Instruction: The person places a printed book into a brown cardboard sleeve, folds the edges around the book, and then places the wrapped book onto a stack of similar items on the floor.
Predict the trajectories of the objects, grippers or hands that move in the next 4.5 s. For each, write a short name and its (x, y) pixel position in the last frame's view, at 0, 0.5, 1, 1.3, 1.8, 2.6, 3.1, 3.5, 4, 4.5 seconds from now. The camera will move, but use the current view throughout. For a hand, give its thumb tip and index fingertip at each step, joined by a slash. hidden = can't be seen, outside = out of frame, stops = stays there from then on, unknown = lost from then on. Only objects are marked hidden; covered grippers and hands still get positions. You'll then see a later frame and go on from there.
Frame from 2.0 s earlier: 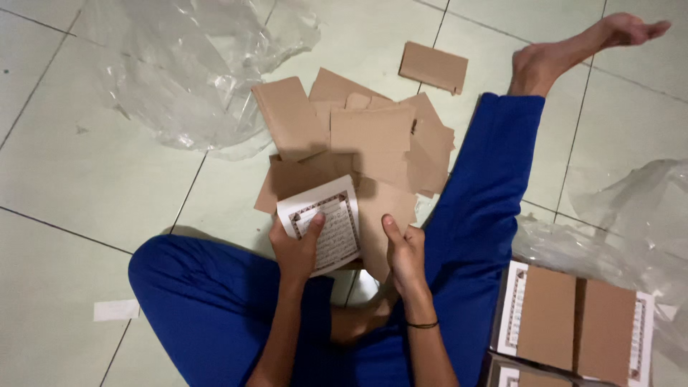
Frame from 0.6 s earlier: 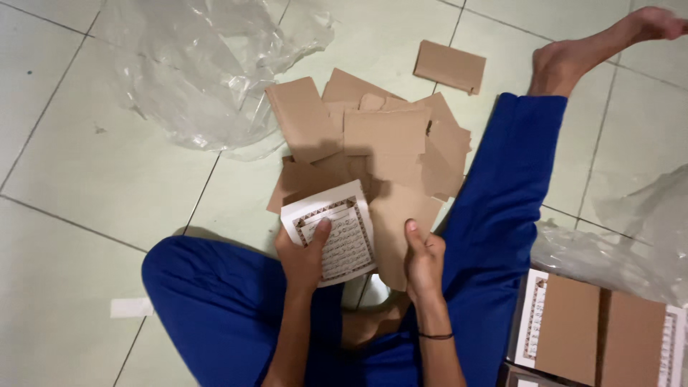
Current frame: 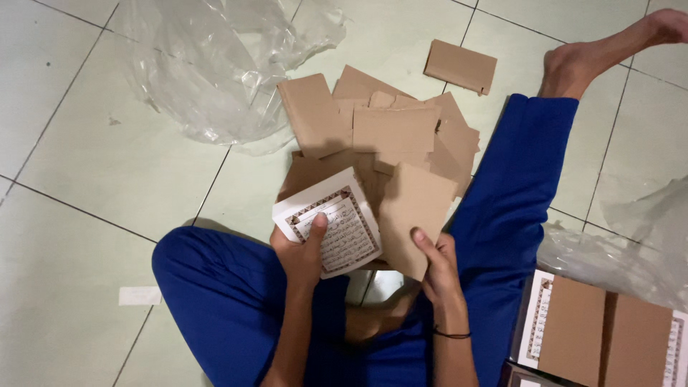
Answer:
white printed book: (330, 225) (324, 223) (319, 224) (303, 221) (379, 274) (372, 224) (384, 211) (382, 224) (366, 231) (361, 236)
torn brown cardboard piece: (415, 218) (410, 214) (413, 211) (409, 213) (409, 176) stops
torn brown cardboard piece: hidden hidden hidden hidden (391, 248) (399, 228) (404, 218) (430, 236) (426, 237) (425, 243)
left hand: (324, 215)/(312, 209) (321, 212)/(306, 209) (311, 219)/(294, 216) (293, 222)/(274, 218) (381, 274)/(384, 256) (376, 231)/(369, 217) (375, 232)/(370, 226) (366, 234)/(361, 218) (363, 228)/(338, 200) (354, 234)/(337, 206)
right hand: (412, 226)/(409, 235) (410, 221)/(402, 233) (409, 217)/(399, 223) (412, 224)/(405, 236) (433, 218)/(410, 237) (406, 250)/(413, 205) (386, 239)/(417, 199) (432, 225)/(426, 241) (430, 215)/(430, 237) (430, 221)/(425, 234)

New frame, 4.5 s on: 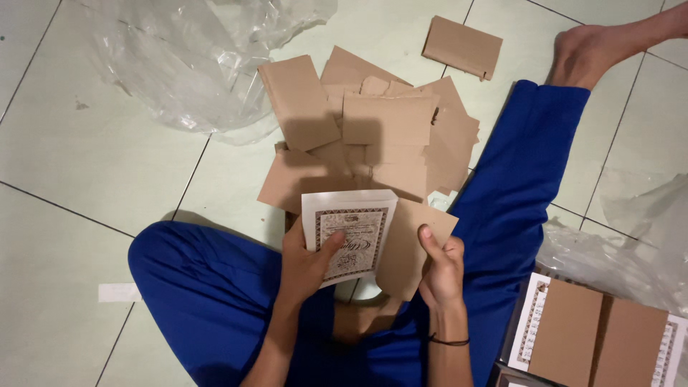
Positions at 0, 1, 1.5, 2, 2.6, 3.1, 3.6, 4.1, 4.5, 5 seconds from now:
white printed book: (347, 236) (342, 234) (340, 236) (330, 232) (330, 223) (330, 221) (332, 230) (331, 235) (332, 230) (325, 230)
torn brown cardboard piece: (414, 247) (404, 246) (403, 245) (400, 235) (392, 219) (395, 215) (394, 229) (397, 225) (399, 256) (394, 239)
left hand: (340, 235)/(322, 203) (335, 227)/(314, 197) (332, 229)/(324, 215) (324, 232)/(305, 207) (324, 221)/(303, 199) (324, 220)/(307, 199) (327, 222)/(306, 200) (326, 228)/(303, 201) (327, 228)/(310, 204) (319, 225)/(305, 207)
right hand: (420, 223)/(415, 237) (412, 217)/(414, 231) (413, 228)/(401, 225) (391, 239)/(391, 241) (392, 221)/(390, 235) (396, 223)/(394, 228) (394, 229)/(393, 253) (398, 223)/(390, 237) (384, 243)/(393, 255) (386, 236)/(392, 214)

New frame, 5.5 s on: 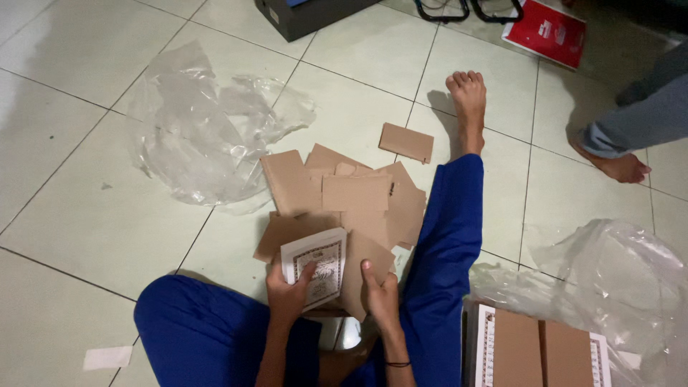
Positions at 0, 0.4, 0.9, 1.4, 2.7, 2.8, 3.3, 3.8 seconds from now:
white printed book: (315, 269) (316, 268) (320, 261) (317, 254) (290, 250) (290, 249) (299, 247) (300, 250)
torn brown cardboard piece: (365, 271) (366, 271) (366, 270) (365, 270) (356, 256) (356, 262) (371, 265) (370, 257)
left hand: (312, 264)/(300, 253) (311, 263)/(298, 250) (312, 258)/(302, 246) (311, 253)/(303, 243) (284, 256)/(274, 253) (284, 257)/(272, 251) (291, 259)/(277, 246) (294, 265)/(276, 253)
right hand: (368, 263)/(371, 265) (369, 263)/(365, 260) (368, 261)/(370, 262) (369, 259)/(373, 264) (348, 256)/(347, 276) (352, 256)/(354, 251) (377, 264)/(370, 276) (364, 269)/(366, 289)

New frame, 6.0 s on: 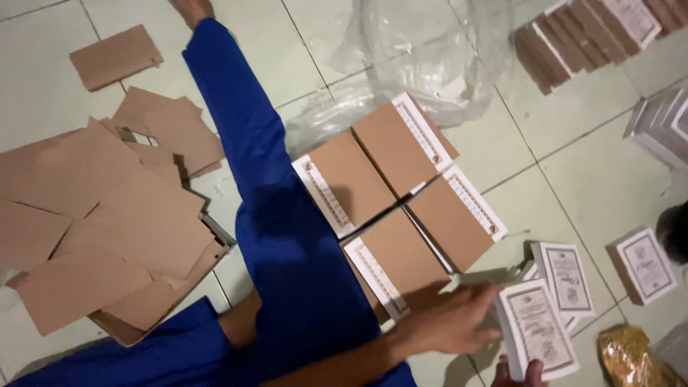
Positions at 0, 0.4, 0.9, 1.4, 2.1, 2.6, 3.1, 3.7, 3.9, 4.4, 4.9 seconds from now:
white printed book: (344, 184) (344, 184) (337, 175) (315, 173) (82, 266) (128, 267) (113, 274) (120, 278) stops
brown cardboard book sleeve: (351, 178) (351, 178) (342, 168) (325, 165) (91, 236) (156, 226) (157, 230) (163, 238) (161, 243) (184, 239) (199, 237)
left hand: (502, 336)/(505, 290) (398, 238)/(402, 244) (336, 187)/(303, 145) (282, 176)/(239, 125) (38, 256)/(46, 273) (74, 271)/(53, 266) (61, 275)/(42, 273) (62, 282)/(45, 279) (67, 281)/(45, 278) (63, 282)/(48, 281) (63, 285)/(47, 282)
right hand: (499, 359)/(539, 364) (422, 331)/(414, 319) (335, 212)/(351, 182) (300, 191)/(337, 162) (56, 293)/(39, 234) (125, 240)/(130, 241) (107, 224)/(129, 241) (102, 223)/(115, 232) (94, 223)/(107, 236) (136, 207)/(144, 222) (149, 203)/(157, 215)

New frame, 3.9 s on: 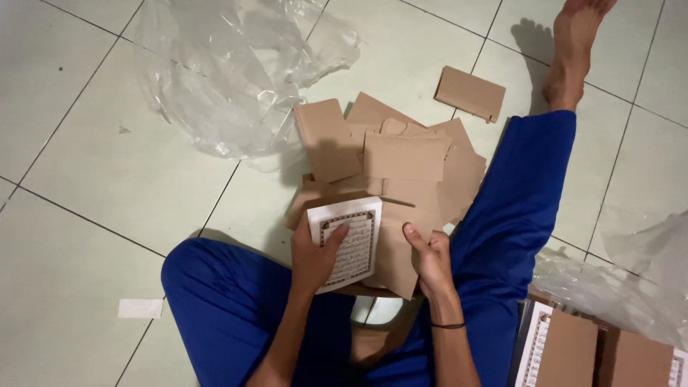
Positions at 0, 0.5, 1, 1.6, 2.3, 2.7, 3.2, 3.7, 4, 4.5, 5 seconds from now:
white printed book: (345, 244) (347, 243) (346, 246) (341, 240) (350, 242) (349, 244) (346, 240) (344, 226) (345, 228) (343, 234) (348, 242)
brown cardboard book sleeve: (399, 254) (397, 257) (399, 261) (402, 244) (411, 247) (413, 248) (410, 237) (400, 213) (404, 213) (403, 218) (405, 233)
left hand: (344, 226)/(327, 205) (346, 228)/(331, 211) (345, 229)/(331, 212) (340, 221)/(328, 208) (347, 225)/(337, 216) (345, 227)/(334, 219) (344, 222)/(330, 216) (332, 209)/(318, 202) (339, 208)/(320, 198) (336, 213)/(322, 211) (345, 217)/(331, 212)
right hand: (406, 218)/(401, 232) (419, 222)/(411, 235) (419, 222)/(411, 231) (398, 235)/(401, 251) (415, 230)/(412, 243) (416, 229)/(410, 241) (414, 231)/(409, 237) (389, 245)/(398, 240) (390, 235)/(399, 236) (398, 243)/(399, 251) (404, 253)/(407, 246)

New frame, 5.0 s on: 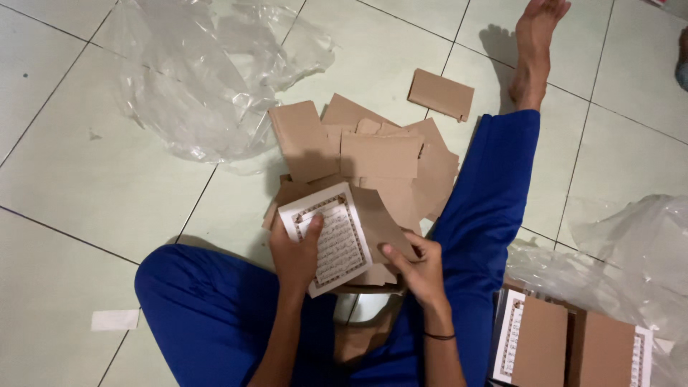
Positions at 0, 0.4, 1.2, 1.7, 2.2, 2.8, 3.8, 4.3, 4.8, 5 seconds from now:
white printed book: (326, 239) (347, 249) (334, 252) (342, 257) (338, 256) (336, 250) (313, 243) (313, 242) (310, 249) (311, 251)
brown cardboard book sleeve: (382, 228) (401, 245) (400, 250) (408, 270) (407, 271) (390, 272) (376, 249) (370, 240) (361, 250) (363, 256)
left hand: (323, 215)/(309, 211) (344, 228)/(328, 216) (326, 236)/(316, 220) (337, 249)/(327, 229) (332, 244)/(323, 229) (314, 198)/(310, 200) (279, 207)/(297, 206) (283, 197)/(303, 210) (288, 203)/(302, 213) (289, 198)/(304, 212)
right hand: (381, 248)/(385, 241) (396, 247)/(402, 257) (405, 241)/(400, 249) (412, 277)/(412, 258) (405, 251)/(403, 238) (391, 250)/(394, 237) (381, 277)/(386, 273) (360, 266)/(371, 278) (363, 274)/(371, 278) (370, 281)/(378, 276)

